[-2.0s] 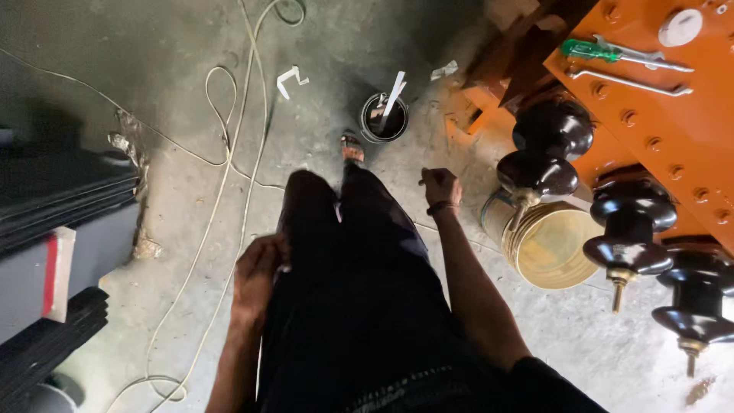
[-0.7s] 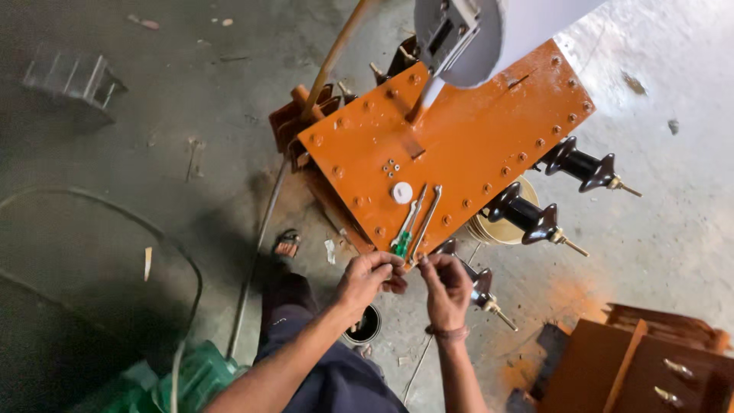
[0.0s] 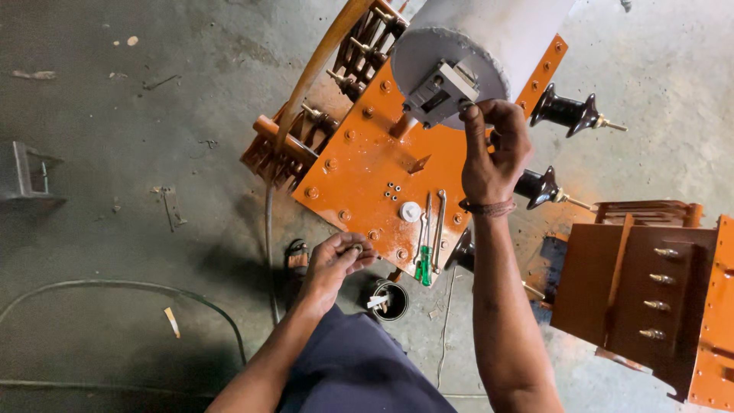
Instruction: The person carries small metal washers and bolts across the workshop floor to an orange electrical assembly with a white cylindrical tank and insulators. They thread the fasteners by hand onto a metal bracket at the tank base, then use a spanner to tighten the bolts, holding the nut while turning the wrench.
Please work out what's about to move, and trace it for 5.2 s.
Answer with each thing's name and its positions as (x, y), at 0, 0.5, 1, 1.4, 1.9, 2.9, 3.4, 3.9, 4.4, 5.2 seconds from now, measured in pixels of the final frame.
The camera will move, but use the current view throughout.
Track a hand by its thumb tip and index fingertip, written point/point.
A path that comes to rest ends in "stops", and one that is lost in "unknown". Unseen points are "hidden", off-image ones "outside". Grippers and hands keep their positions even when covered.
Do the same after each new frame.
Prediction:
small metal washer: (358, 248) (365, 237) (367, 227) (411, 160) (428, 154) (449, 80) stops
small metal washer: hidden hidden hidden hidden hidden hidden hidden hidden (405, 189) (430, 127)
left hand: (356, 248)/(364, 242) (362, 238)/(370, 234) (360, 229)/(366, 222) (403, 171)/(409, 165) (419, 163)/(427, 152) (439, 96)/(434, 88) (437, 98)/(434, 91) (418, 103)/(418, 107) (370, 160)/(407, 164) (415, 138)/(417, 138)
right hand: (470, 108)/(480, 111) (467, 110)/(475, 118) (462, 108)/(483, 111) (414, 175)/(419, 167) (431, 168)/(439, 161) (442, 209)/(452, 210) (426, 220)/(433, 221) (426, 222)/(433, 223) (399, 202)/(407, 197) (427, 143)/(434, 146)

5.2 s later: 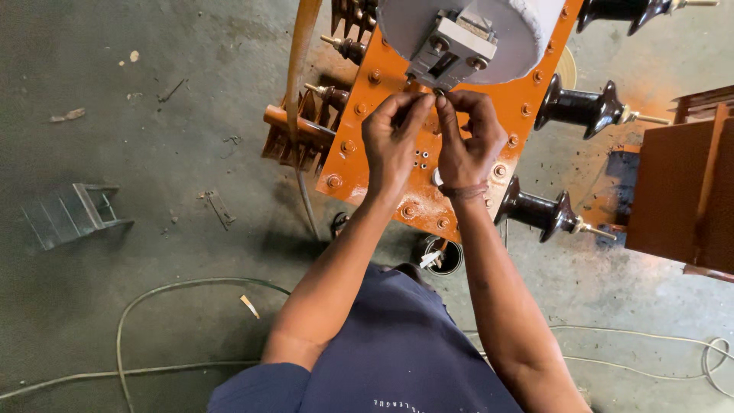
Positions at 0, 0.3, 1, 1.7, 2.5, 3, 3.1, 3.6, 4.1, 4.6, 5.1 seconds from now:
small metal washer: hidden hidden (408, 147) (408, 78) (399, 78) stops
small steel hex nut: (415, 164) (415, 164) (415, 164) (415, 164) (415, 164) (415, 164) (416, 167) (386, 113) (394, 84) stops
left hand: (426, 99)/(428, 98) (430, 94)/(431, 109) (383, 128)/(405, 112) (400, 84)/(398, 74) (382, 115)/(384, 113) (417, 162)/(409, 160) (415, 158)/(410, 159) (377, 116)/(379, 110) (381, 86)/(387, 84) (385, 88)/(377, 81) (383, 86)/(383, 84)
right hand: (442, 103)/(451, 104) (444, 102)/(455, 107) (407, 150)/(417, 146) (454, 204)/(458, 205) (461, 243)/(465, 242) (504, 282)/(507, 282) (506, 285)/(510, 286) (495, 253)/(497, 253) (478, 243)/(481, 243) stops

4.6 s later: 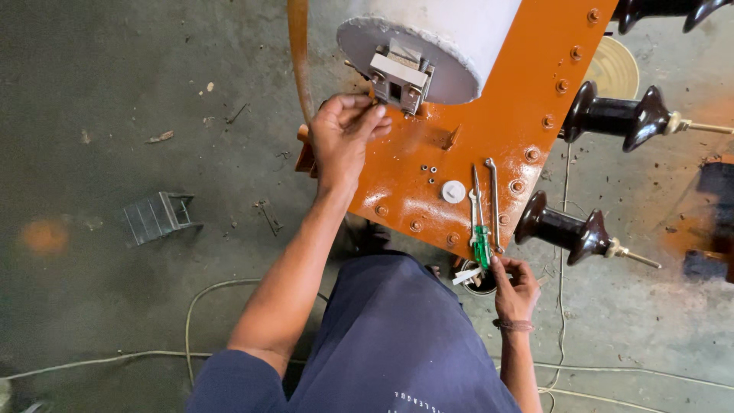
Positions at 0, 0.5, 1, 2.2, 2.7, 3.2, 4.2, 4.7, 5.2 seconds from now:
small steel hex nut: (380, 104) (380, 103) (376, 133) (378, 103) stops
left hand: (379, 108)/(372, 103) (377, 107)/(379, 104) (371, 137)/(375, 125) (372, 104)/(379, 103) (378, 102)/(386, 115) (385, 101)/(390, 112) (392, 107)/(392, 122) (387, 101)/(369, 103) (392, 107)/(394, 123)

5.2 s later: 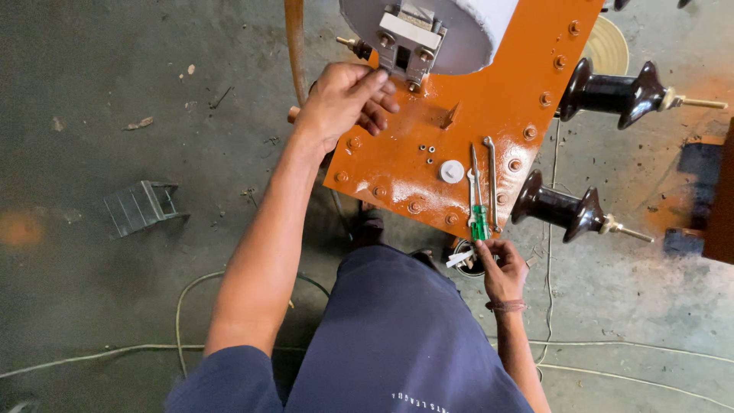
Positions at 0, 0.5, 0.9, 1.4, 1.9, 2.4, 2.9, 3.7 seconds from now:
small steel hex nut: (429, 161) (429, 161) (429, 161) (429, 161) (429, 161) (432, 161) (439, 166) (412, 95)
left hand: (392, 80)/(395, 98) (388, 75)/(376, 75) (387, 69)/(370, 76) (391, 82)/(393, 102) (434, 161)/(430, 156) (435, 161)/(432, 161) (427, 171)/(430, 175) (406, 110)/(408, 115)
right hand: (480, 246)/(484, 245) (479, 243)/(482, 242) (478, 245)/(482, 243) (478, 242)/(482, 240) (488, 259)/(492, 260) (493, 268)/(497, 269) (436, 176)/(441, 166) (417, 123)/(426, 120)

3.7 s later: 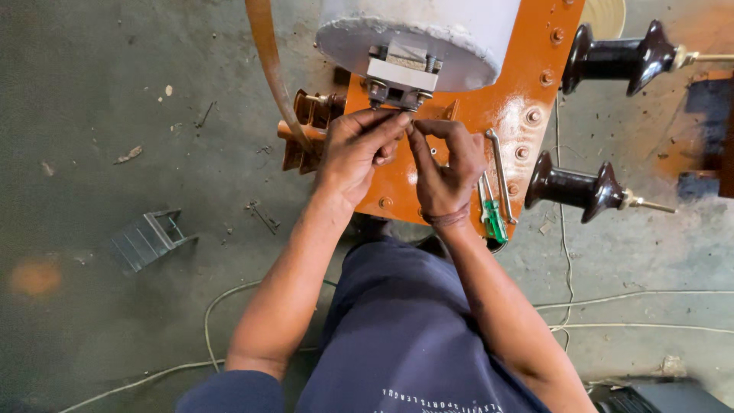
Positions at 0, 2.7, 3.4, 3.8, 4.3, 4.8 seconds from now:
left hand: (400, 120)/(404, 124) (364, 54)/(367, 58) (400, 127)/(410, 134) (413, 121)/(419, 125) (417, 118)/(426, 128) (427, 113)/(430, 123)

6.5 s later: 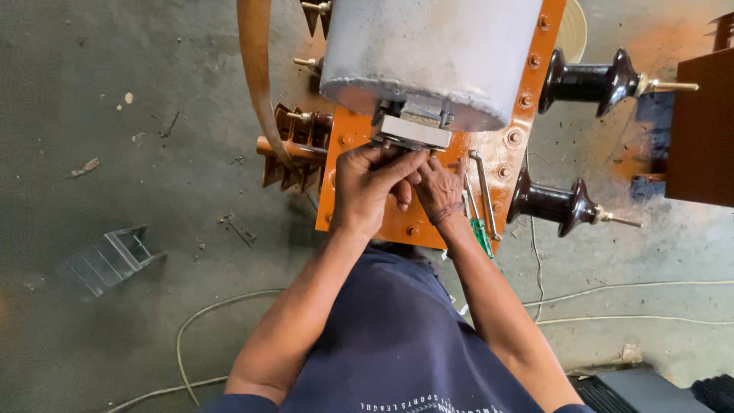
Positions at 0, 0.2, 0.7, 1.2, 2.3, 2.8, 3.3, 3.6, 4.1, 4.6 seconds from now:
small steel hex nut: hidden hidden (449, 189) (431, 205) hidden hidden hidden hidden (330, 126) (332, 137)
left hand: (414, 157)/(419, 162) (403, 156)/(418, 165) (401, 154)/(415, 163) (417, 208)/(424, 211) unknown
right hand: (407, 171)/(406, 158) (408, 174)/(403, 162) (460, 195)/(447, 191) (434, 207)/(438, 200) (381, 189)/(383, 179) (422, 215)/(417, 208) (452, 237)/(453, 232) (471, 255)/(480, 239) (475, 242)/(482, 238) (474, 240)/(480, 235)

